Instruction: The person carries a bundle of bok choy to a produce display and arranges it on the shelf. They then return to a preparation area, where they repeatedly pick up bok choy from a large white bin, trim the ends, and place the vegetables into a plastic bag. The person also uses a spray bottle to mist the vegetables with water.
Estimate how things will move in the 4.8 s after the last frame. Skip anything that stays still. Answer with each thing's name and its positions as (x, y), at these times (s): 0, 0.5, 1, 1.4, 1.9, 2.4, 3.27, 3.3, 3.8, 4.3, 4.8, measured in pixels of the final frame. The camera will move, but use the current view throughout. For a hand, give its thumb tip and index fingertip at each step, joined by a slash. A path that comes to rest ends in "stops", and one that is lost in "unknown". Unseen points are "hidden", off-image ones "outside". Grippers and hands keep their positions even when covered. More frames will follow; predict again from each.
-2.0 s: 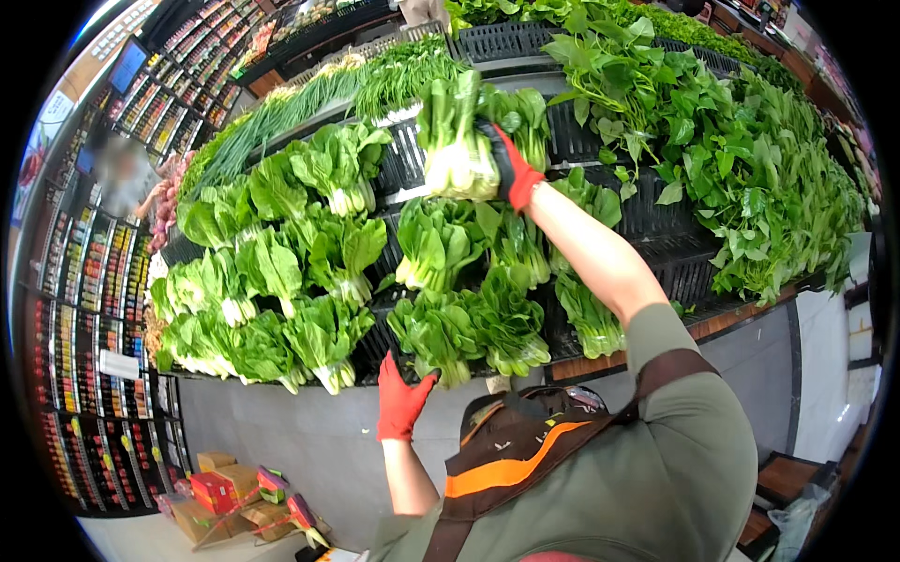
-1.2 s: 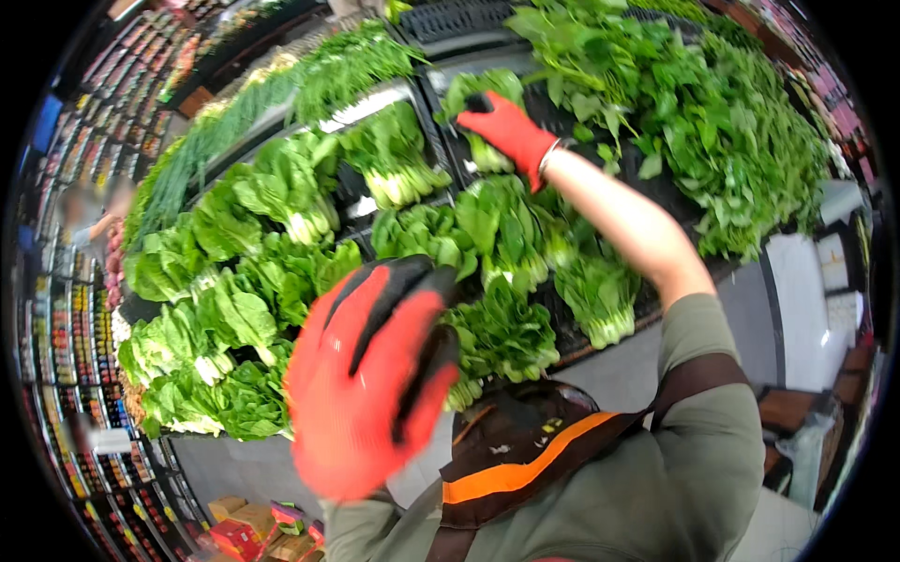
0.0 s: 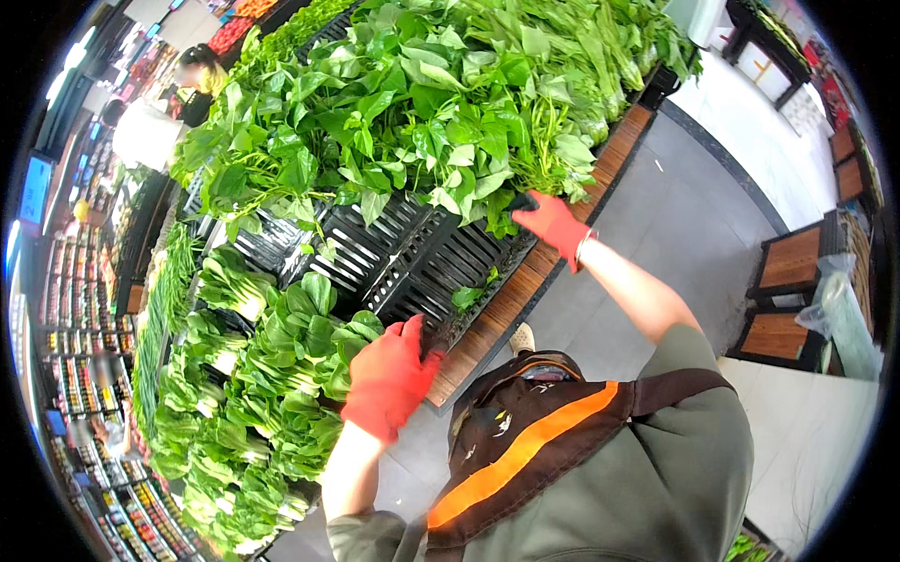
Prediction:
bunch of sweet potato leaves: (264, 152) (264, 152) (273, 138) (256, 137) (273, 179) (445, 207) (412, 271) (412, 271) (412, 271) (412, 271) hidden
left hand: (439, 354)/(417, 319) (351, 227)/(342, 227) (330, 164)/(304, 168) (257, 167)/(261, 177) (307, 265)/(318, 252) (473, 263)/(462, 260) (461, 330)/(426, 315) (457, 341)/(423, 325) outside outside outside
right hand: (515, 213)/(524, 197) (519, 211)/(548, 161) (541, 197)/(572, 153) (521, 197)/(549, 151) (512, 200)/(538, 154) (568, 217)/(571, 188) (512, 180)/(519, 154) (513, 182)/(519, 154) (416, 416)/(418, 380) outside unknown

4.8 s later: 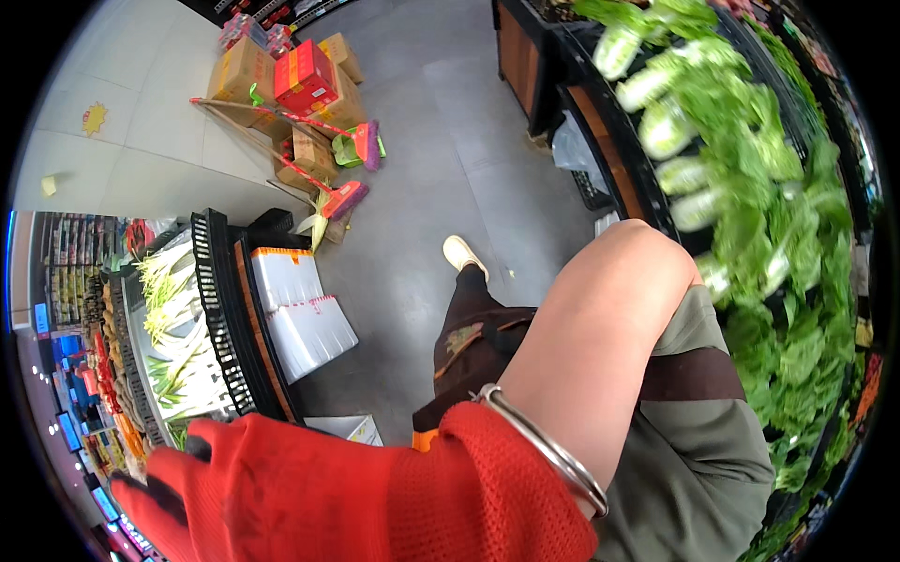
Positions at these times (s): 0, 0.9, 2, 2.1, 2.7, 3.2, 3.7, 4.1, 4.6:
left hand: (394, 414)/(403, 419) (313, 120)/(316, 130) outside outside outside outside outside (154, 60)/(154, 64) (144, 100)/(144, 105)
right hand: outside/(141, 554) outside outside outside outside (215, 25)/(213, 29) (197, 53)/(198, 57) (207, 59)/(207, 59) (187, 87)/(188, 86)

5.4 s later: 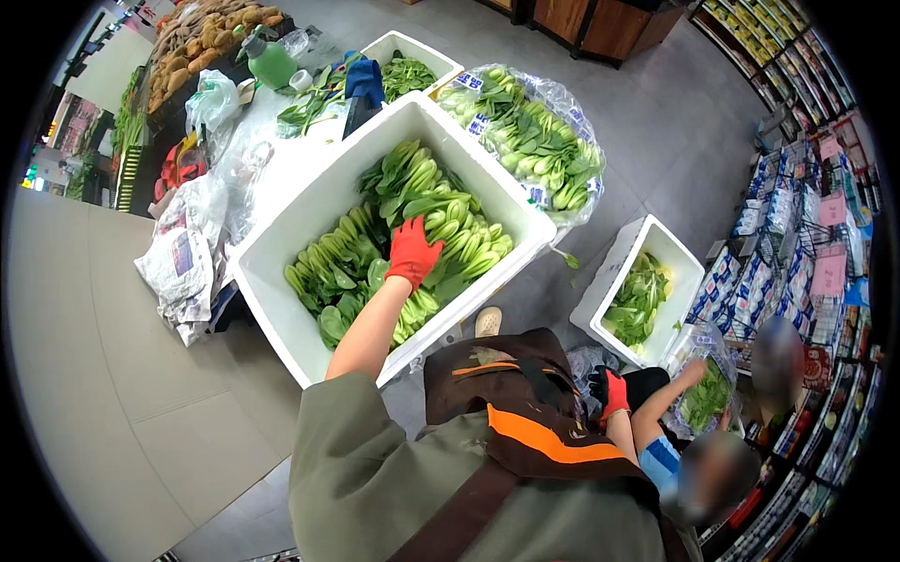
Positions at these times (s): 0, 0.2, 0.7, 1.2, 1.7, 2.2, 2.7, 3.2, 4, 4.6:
left hand: (438, 240)/(421, 216) (426, 237)/(418, 217) (440, 237)/(432, 219) (454, 238)/(439, 223) (478, 239)/(472, 221) (459, 203)/(450, 195) (463, 182)/(458, 189) (430, 183)/(430, 178) (417, 223)/(422, 222) (370, 231)/(380, 234)
right hand: (630, 362)/(624, 361) (608, 343)/(603, 345) (640, 223)/(634, 214) (456, 210)/(441, 194) (415, 178)/(401, 169) (459, 140)/(456, 120) (606, 244)/(602, 233) (590, 226)/(587, 213) (442, 212)/(448, 174) (457, 207)/(440, 198)

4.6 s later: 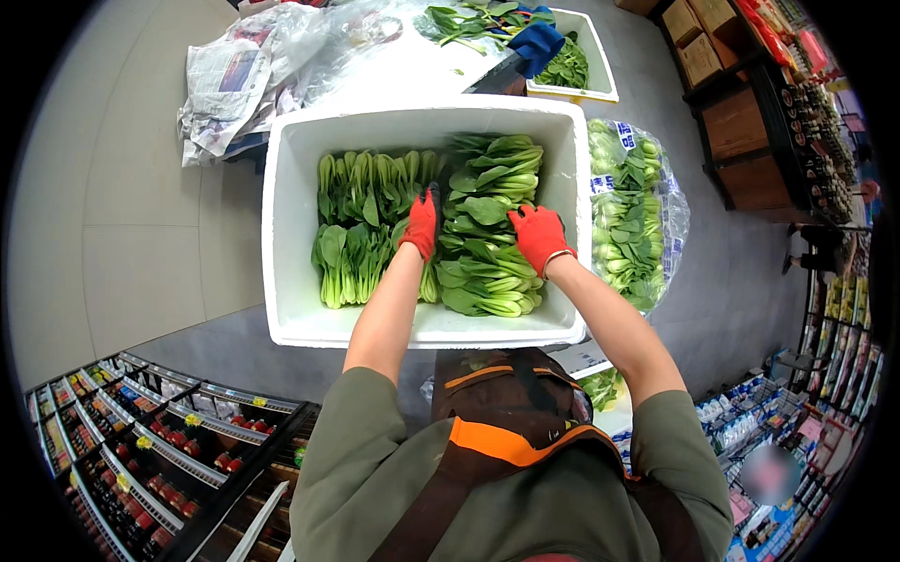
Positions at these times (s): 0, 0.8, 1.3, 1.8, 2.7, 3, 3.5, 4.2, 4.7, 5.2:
left hand: (430, 186)/(436, 191) (456, 185)/(436, 191) (475, 188)/(500, 200) (459, 190)/(469, 202) (485, 257)/(470, 245) (505, 261)/(482, 249) (474, 304)/(487, 294) (457, 298)/(464, 293) (472, 302)/(460, 292) (517, 288)/(526, 270)
right hand: (521, 234)/(514, 213) (531, 213)/(544, 212) (531, 212)/(536, 210) (538, 217)/(542, 210) (573, 273)/(575, 266) (575, 272)/(579, 267) (518, 276)/(520, 268) (603, 300)/(616, 278) (642, 323)/(649, 306) (678, 302)/(680, 287)

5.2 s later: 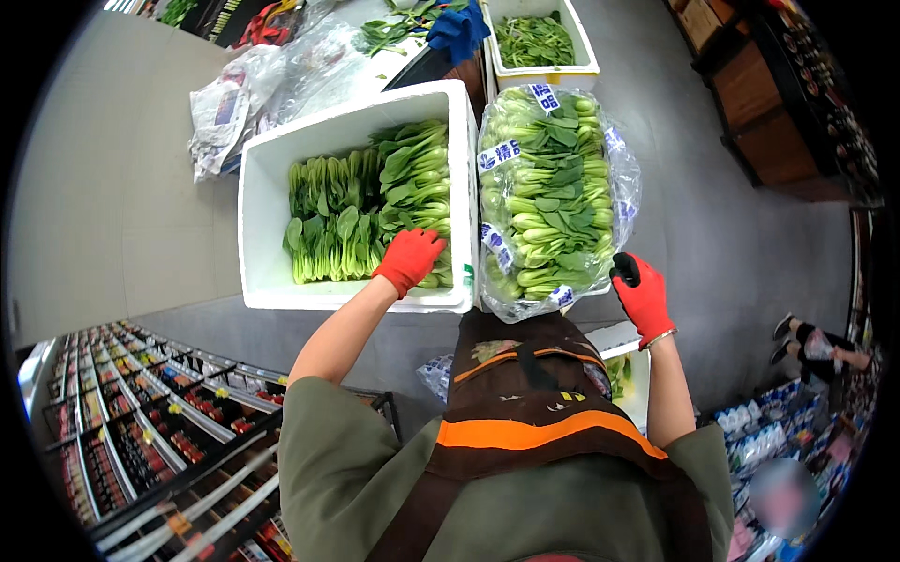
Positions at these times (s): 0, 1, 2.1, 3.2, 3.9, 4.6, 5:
bunch of baby bok choy: (546, 229) (546, 229) (546, 229) (546, 229) (546, 229) (541, 245) (549, 251)
left hand: (432, 261)/(439, 243) (517, 291)/(517, 292) (569, 261)/(555, 251) (502, 193)/(470, 177) (512, 270)/(497, 258) (527, 267)/(492, 275) (559, 261)/(511, 264)
right hand: (616, 274)/(622, 257) (604, 214)/(608, 203) (483, 17)/(476, 25) (545, 193)/(529, 169) (547, 214)/(527, 193) (543, 243)/(503, 223) (552, 244)/(514, 221)

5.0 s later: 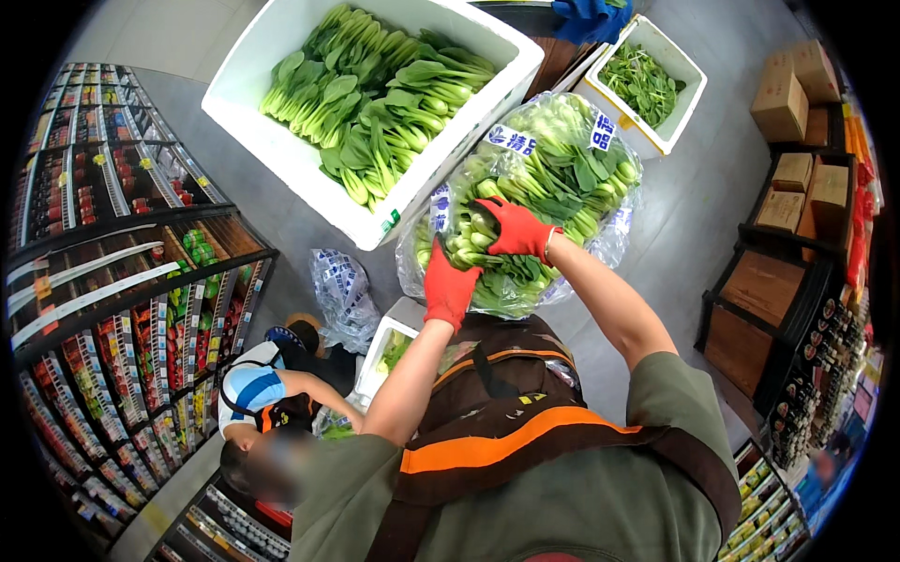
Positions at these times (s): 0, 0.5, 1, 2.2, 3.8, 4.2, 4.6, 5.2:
bunch of baby bok choy: (485, 249) (502, 261) (503, 262) (499, 258) (399, 116) (305, 86) (356, 56) (382, 68)
left hand: (483, 268)/(441, 234) (509, 293)/(462, 255) (508, 285)/(477, 254) (506, 285)/(471, 246) (360, 135)/(349, 95) (281, 68)/(289, 59) (342, 32)/(355, 25) (367, 32)/(377, 17)
right hand: (490, 249)/(476, 201) (529, 275)/(505, 227) (526, 274)/(506, 232) (523, 275)/(499, 231) (381, 112)/(366, 69) (302, 63)/(306, 68) (357, 40)/(359, 45) (400, 50)/(413, 65)

